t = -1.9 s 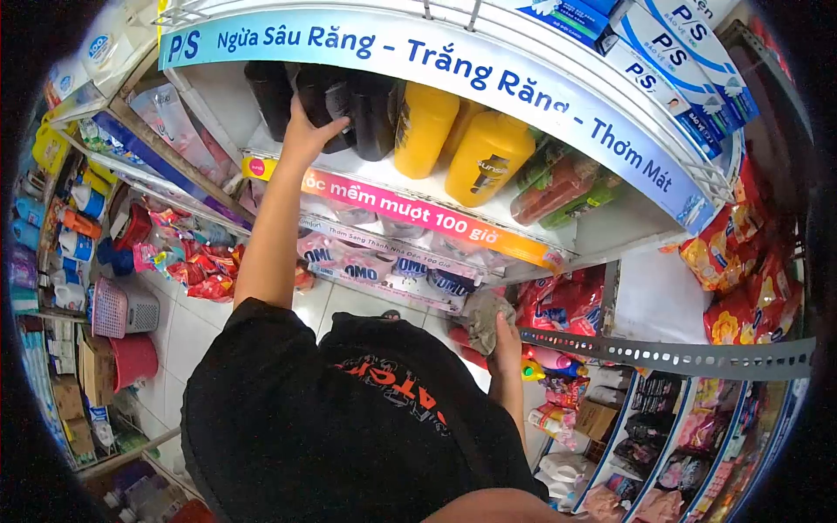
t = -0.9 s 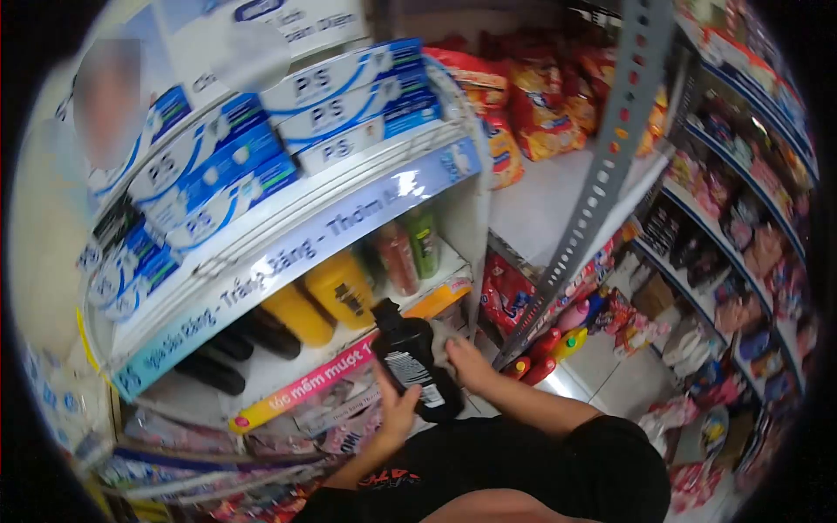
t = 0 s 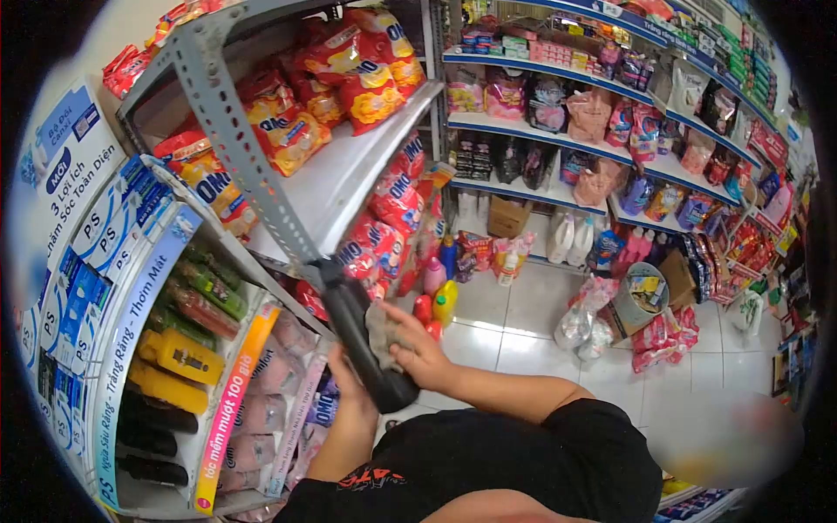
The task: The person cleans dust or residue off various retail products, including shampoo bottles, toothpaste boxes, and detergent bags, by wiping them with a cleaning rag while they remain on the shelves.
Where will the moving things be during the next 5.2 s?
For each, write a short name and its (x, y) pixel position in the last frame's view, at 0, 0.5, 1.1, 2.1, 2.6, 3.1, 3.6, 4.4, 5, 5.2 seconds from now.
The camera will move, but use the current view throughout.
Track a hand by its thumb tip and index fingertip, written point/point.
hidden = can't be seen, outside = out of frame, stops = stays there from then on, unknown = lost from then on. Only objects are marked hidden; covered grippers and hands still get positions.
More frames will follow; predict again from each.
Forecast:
grey cleaning rag: (382, 335) (559, 288) (624, 282) (563, 290) (578, 265) (592, 265) (569, 309) (550, 303) (548, 298) (546, 283)
black shampoo pump bottle: (366, 340) (534, 342) (543, 346) (531, 312) (543, 338) (555, 317) (539, 299) (514, 291) (514, 270) (529, 298)
left hand: (326, 337)/(361, 318) (504, 328)/(535, 324) (536, 328)/(543, 330) (502, 300)/(535, 291) (526, 297)/(541, 292) (542, 296)/(549, 279) (528, 340)/(539, 285) (468, 283)/(514, 271) (510, 303)/(505, 261) (511, 289)/(528, 284)
right hand: (392, 350)/(376, 324) (560, 298)/(551, 274) (616, 286)/(643, 258) (552, 307)/(561, 276) (556, 296)/(560, 274) (581, 284)/(588, 259) (570, 313)/(555, 295) (558, 290)/(543, 287) (547, 297)/(545, 273) (535, 302)/(550, 267)

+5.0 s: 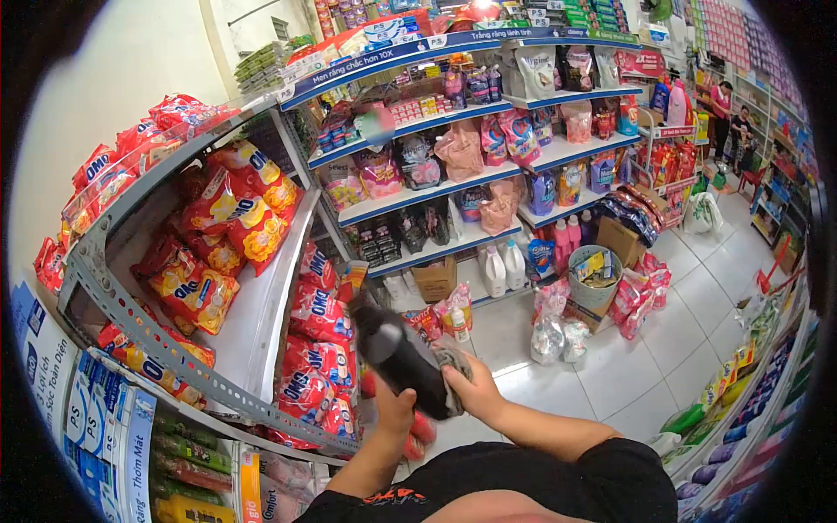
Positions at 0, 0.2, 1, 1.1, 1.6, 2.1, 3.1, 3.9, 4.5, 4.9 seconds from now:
grey cleaning rag: (451, 366) (434, 359) (423, 404) (430, 373) (428, 390) (450, 375) (510, 356) (399, 425) (372, 456) (343, 480)
black shampoo pump bottle: (403, 360) (434, 374) (427, 368) (444, 384) (416, 360) (429, 363) (477, 349) (396, 443) hidden hidden
left hand: (409, 391)/(400, 350) (408, 377)/(434, 358) (424, 369)/(452, 368) (428, 368)/(448, 366) (389, 358)/(433, 355) (403, 351)/(436, 346) (472, 352)/(472, 340) (383, 440)/(377, 433) unknown
right hand: (447, 367)/(440, 344) (434, 379)/(431, 344) (426, 427)/(418, 414) (431, 407)/(421, 395) (439, 414)/(424, 398) (456, 385)/(452, 359) (504, 370)/(507, 346) (411, 439)/(387, 428) (373, 461)/(364, 451) (347, 482)/(338, 475)

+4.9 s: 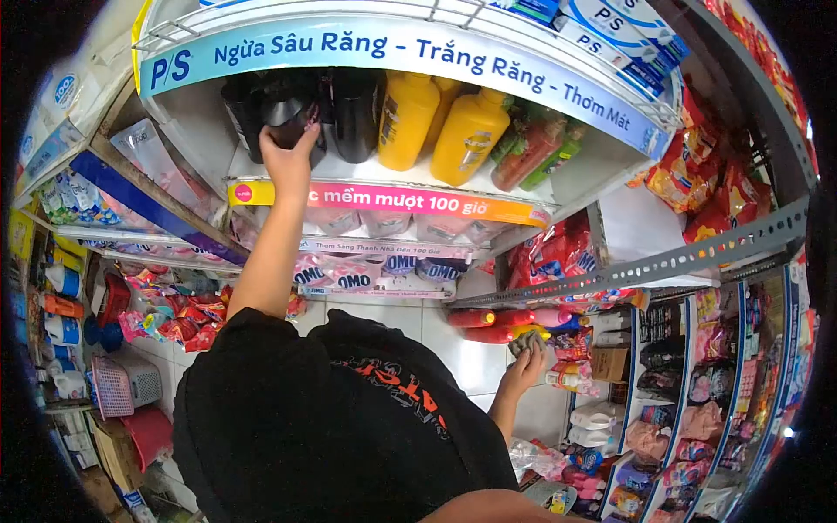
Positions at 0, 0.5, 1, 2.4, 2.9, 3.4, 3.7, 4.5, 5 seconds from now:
grey cleaning rag: (527, 345) (502, 337) (489, 326) outside outside outside (598, 506) (587, 515) outside
black shampoo pump bottle: (290, 111) (308, 123) (308, 123) hidden hidden hidden hidden hidden hidden
black shampoo pump bottle: (245, 115) (251, 113) (219, 149) outside (594, 505) (595, 498) (623, 484) (602, 495) (586, 511)
left hand: (316, 126)/(282, 120) (266, 101)/(211, 97) (246, 147)/(193, 139) outside (624, 519)/(607, 516) (628, 503)/(609, 510) (664, 472)/(645, 491) (642, 494)/(640, 492) (595, 509)/(605, 504)
right hand: (526, 351)/(532, 340) (500, 341)/(505, 329) (486, 333)/(491, 319) outside outside outside/(619, 522) (600, 503)/(608, 505) (594, 506)/(603, 496) outside

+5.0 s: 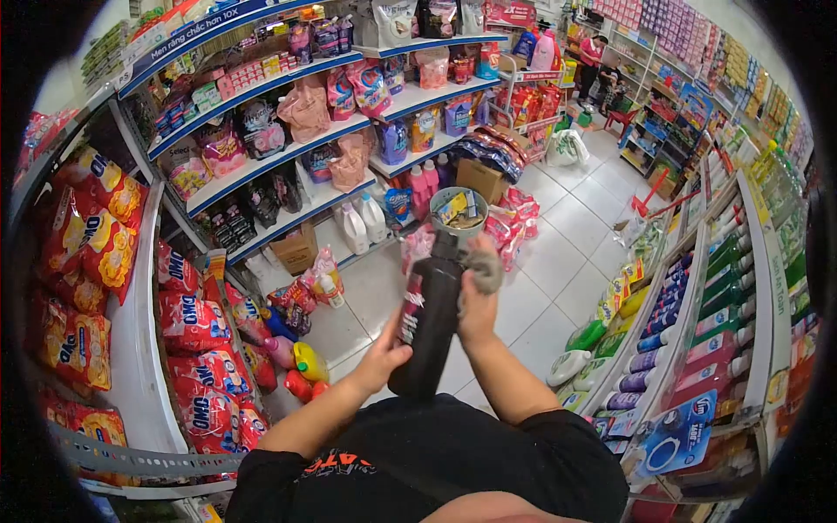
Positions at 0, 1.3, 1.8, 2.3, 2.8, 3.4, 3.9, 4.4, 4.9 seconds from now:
grey cleaning rag: (483, 267) (443, 247) (374, 344) (389, 350) (424, 316) (410, 318) (410, 283) (437, 252) (410, 289)
black shampoo pump bottle: (426, 320) (406, 332) (313, 295) (340, 288) (377, 291) (355, 299) (381, 335) (411, 319) (417, 343)
left hand: (412, 348)/(406, 302) (396, 389)/(392, 311) (296, 323)/(323, 289) (378, 345)/(305, 288) (391, 352)/(342, 276) (330, 302)/(369, 293) (370, 348)/(386, 311) (424, 376)/(380, 310) (442, 382)/(385, 338)
right hand: (465, 269)/(482, 240) (441, 259)/(398, 248) (371, 355)/(363, 298) (381, 303)/(360, 305) (410, 323)/(399, 287) (397, 329)/(389, 315) (398, 296)/(412, 246) (422, 261)/(418, 246) (436, 261)/(412, 263)

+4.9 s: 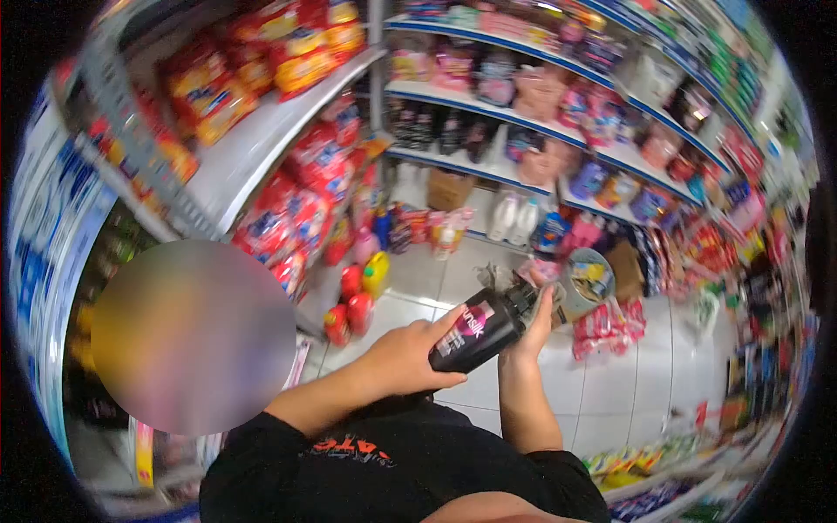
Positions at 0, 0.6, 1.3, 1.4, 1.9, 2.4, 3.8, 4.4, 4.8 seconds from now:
grey cleaning rag: (513, 290) (364, 353) (248, 388) (246, 387) (269, 391) (263, 387) (287, 333) (532, 297) (435, 293)
black shampoo pump bottle: (479, 331) (238, 423) (107, 463) (104, 465) (103, 445) (102, 445) (102, 445) hidden hidden
blue and white P/S toothpaste box: hidden hidden hidden hidden hidden hidden (320, 256) (487, 326) (421, 307)
left hand: (462, 378)/(461, 304) (250, 425)/(172, 394) (112, 450)/(99, 463) (111, 449)/(103, 471) (111, 444)/(105, 459) unknown
right hand: (551, 289)/(532, 273) (253, 366)/(248, 354) (239, 381)/(243, 374) (239, 383)/(243, 378) (262, 384)/(265, 379) (256, 381)/(260, 378) (291, 351)/(274, 332) (527, 288)/(533, 271) (436, 292)/(440, 273)

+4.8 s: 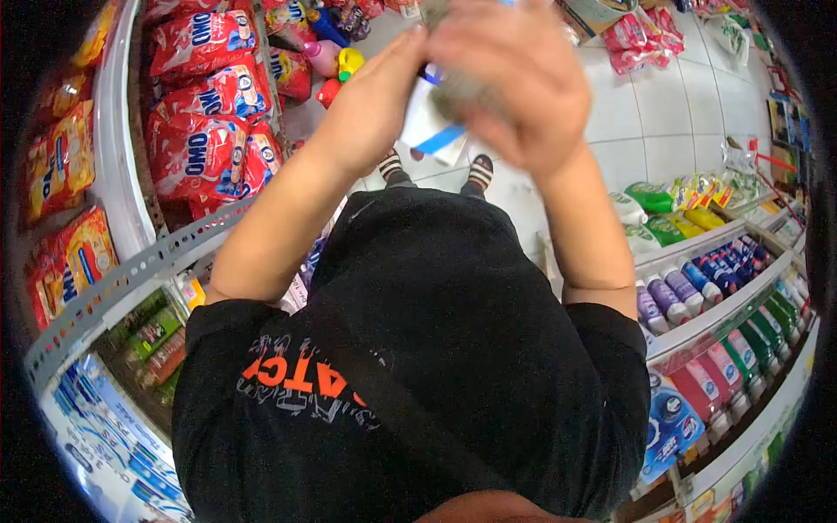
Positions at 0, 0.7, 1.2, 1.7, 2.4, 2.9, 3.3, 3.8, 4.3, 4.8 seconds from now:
grey cleaning rag: (460, 92) (441, 101) (554, 68) (620, 32) (593, 52) (621, 81) (525, 86) (524, 96) (540, 81) (580, 70)
blue and white P/S toothpaste box: (438, 111) (428, 127) (472, 44) (525, 74) (525, 47) (607, 2) outside outside outside outside
left hand: (410, 41)/(435, 28) (417, 53)/(459, 73) (465, 85)/(465, 66) (479, 174)/(488, 80) (473, 135)/(494, 74) (533, 122)/(501, 11) (443, 12)/outside (441, 23)/(488, 15) (493, 81)/outside (510, 127)/(492, 32)
right hand: (459, 86)/(445, 41) (434, 101)/(434, 80) (580, 56)/(571, 26) (622, 19)/outside (573, 37)/(572, 20) (587, 63)/(618, 19) (497, 73)/outside (506, 71)/(545, 19) (532, 65)/(568, 30) (573, 60)/(590, 30)

